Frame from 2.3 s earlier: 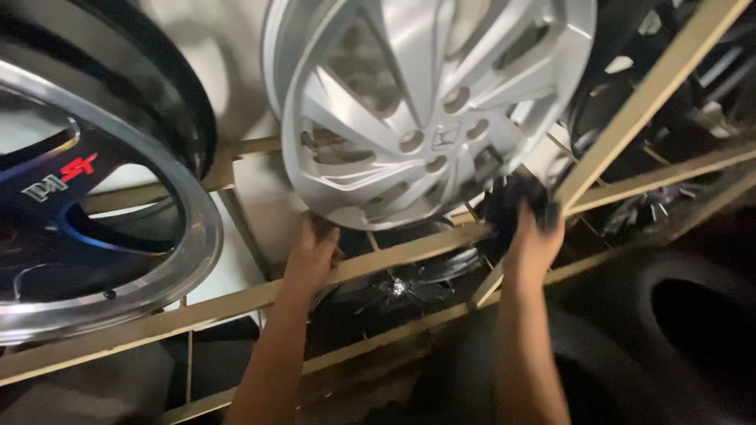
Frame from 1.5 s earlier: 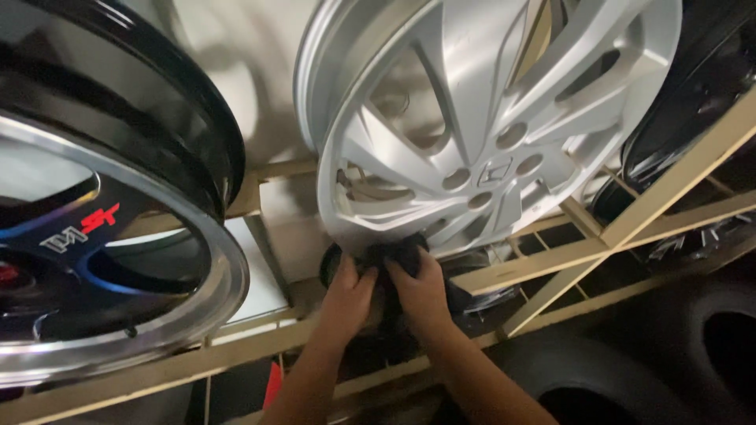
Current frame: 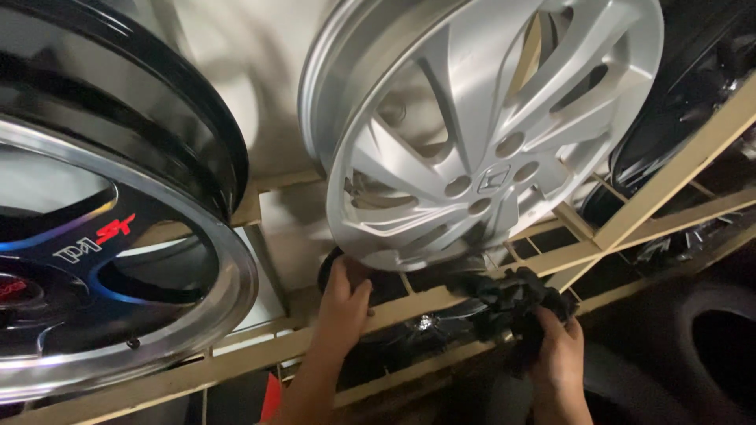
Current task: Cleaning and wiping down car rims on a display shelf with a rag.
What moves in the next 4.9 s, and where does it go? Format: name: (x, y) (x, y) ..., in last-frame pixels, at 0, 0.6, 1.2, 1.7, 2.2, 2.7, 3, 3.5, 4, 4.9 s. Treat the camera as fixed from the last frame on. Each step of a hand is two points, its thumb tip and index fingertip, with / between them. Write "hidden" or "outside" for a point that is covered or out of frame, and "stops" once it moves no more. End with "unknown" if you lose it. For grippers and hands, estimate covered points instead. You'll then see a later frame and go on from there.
black rag: (517, 302) (412, 253) (424, 242) (444, 297) (372, 265) (407, 303) (520, 304) (504, 241) stops
left hand: (367, 280)/(351, 254) (375, 267)/(362, 247) (383, 255)/(372, 238) (377, 264)/(373, 253) (337, 277)/(324, 255) (324, 295)/(310, 272) (325, 298)/(317, 284) (338, 305)/(322, 277) (332, 297)/(315, 274) (323, 308)/(307, 285)
right hand: (539, 309)/(531, 307) (403, 263)/(406, 245) (410, 241)/(425, 232) (441, 318)/(437, 288) (370, 272)/(373, 269) (419, 315)/(411, 291) (528, 308)/(527, 303) (484, 262)/(487, 243) (497, 253)/(496, 247) (491, 269)/(498, 250)

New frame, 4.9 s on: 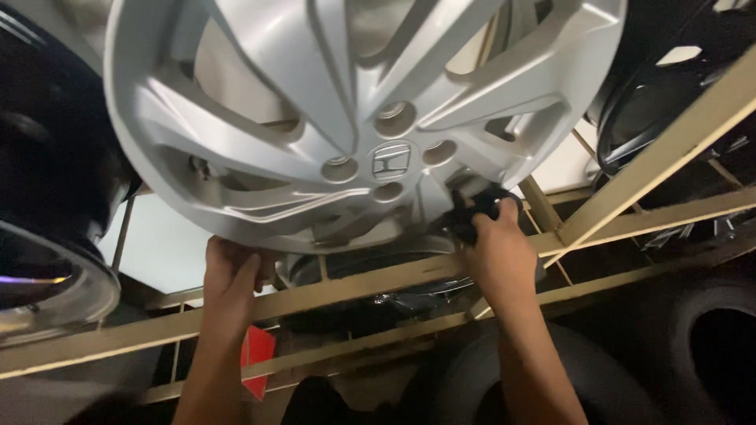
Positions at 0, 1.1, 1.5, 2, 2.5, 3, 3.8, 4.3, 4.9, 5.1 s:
black rag: (480, 213) (384, 239) (370, 218) (320, 315) (269, 367) (281, 375) outside (318, 410) (378, 319) (382, 279)
left hand: (252, 261)/(240, 233) (251, 245)/(247, 233) (256, 228)/(246, 206) (286, 321)/(304, 289) (238, 351)/(274, 343) (257, 391)/(254, 369) outside/(290, 415) (268, 388)/(267, 374) (276, 335)/(275, 327) (300, 293)/(289, 266)
right hand: (457, 247)/(472, 226) (345, 262)/(360, 245) (361, 253)/(369, 231) (341, 304)/(338, 291) (291, 390)/(276, 371) (298, 367)/(287, 368) (332, 410)/(322, 407) outside/(319, 406) (383, 325)/(391, 316) (382, 272)/(391, 276)

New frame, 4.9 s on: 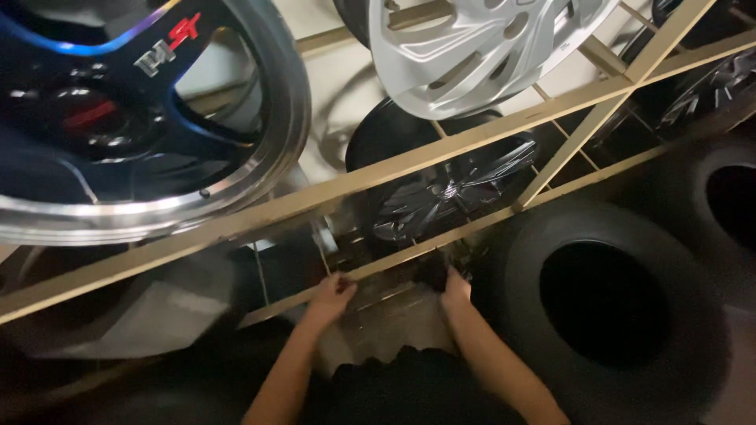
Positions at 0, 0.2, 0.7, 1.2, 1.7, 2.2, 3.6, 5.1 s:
black rag: (435, 270) (439, 228) (470, 196) (503, 87) (504, 10) outside (493, 17) (503, 73)
left hand: (355, 286)/(349, 281) (377, 239)/(360, 215) (396, 202)/(378, 173) (358, 145)/(335, 110) (362, 128)/(341, 96) (373, 118)/(353, 88) (356, 117)/(346, 85) (362, 127)/(353, 97)
right hand: (442, 274)/(446, 266) (440, 219)/(446, 225) (459, 194)/(477, 188) (482, 97)/(509, 71) (485, 29)/(496, 8) (482, 11)/outside (477, 26)/(490, 11) (507, 71)/(521, 46)

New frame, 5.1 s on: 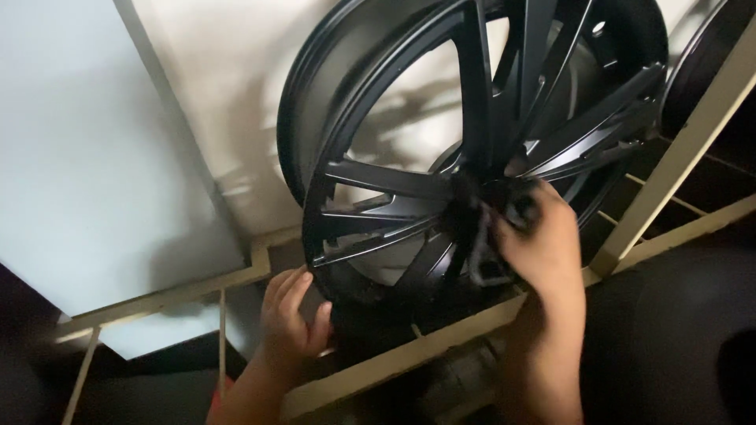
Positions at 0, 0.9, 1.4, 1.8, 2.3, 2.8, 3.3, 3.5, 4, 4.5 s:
black rag: (496, 218) (553, 133) (532, 130) (507, 246) (317, 221) (354, 211) (311, 227) (348, 242) (324, 250) (343, 270)
left hand: (325, 302)/(306, 274) (304, 308)/(279, 283) (307, 305)/(289, 278) (308, 301)/(294, 273) (304, 298)/(289, 273) (303, 294)/(283, 274) (304, 299)/(284, 278) (301, 299)/(279, 274) (306, 301)/(285, 275) (300, 302)/(280, 278)
right hand: (501, 217)/(512, 188) (541, 143)/(565, 130) (524, 152)/(541, 132) (485, 238)/(508, 227) (336, 260)/(313, 195) (376, 249)/(341, 196) (325, 255)/(301, 203) (361, 286)/(341, 246) (341, 303)/(345, 282) (373, 312)/(373, 289)

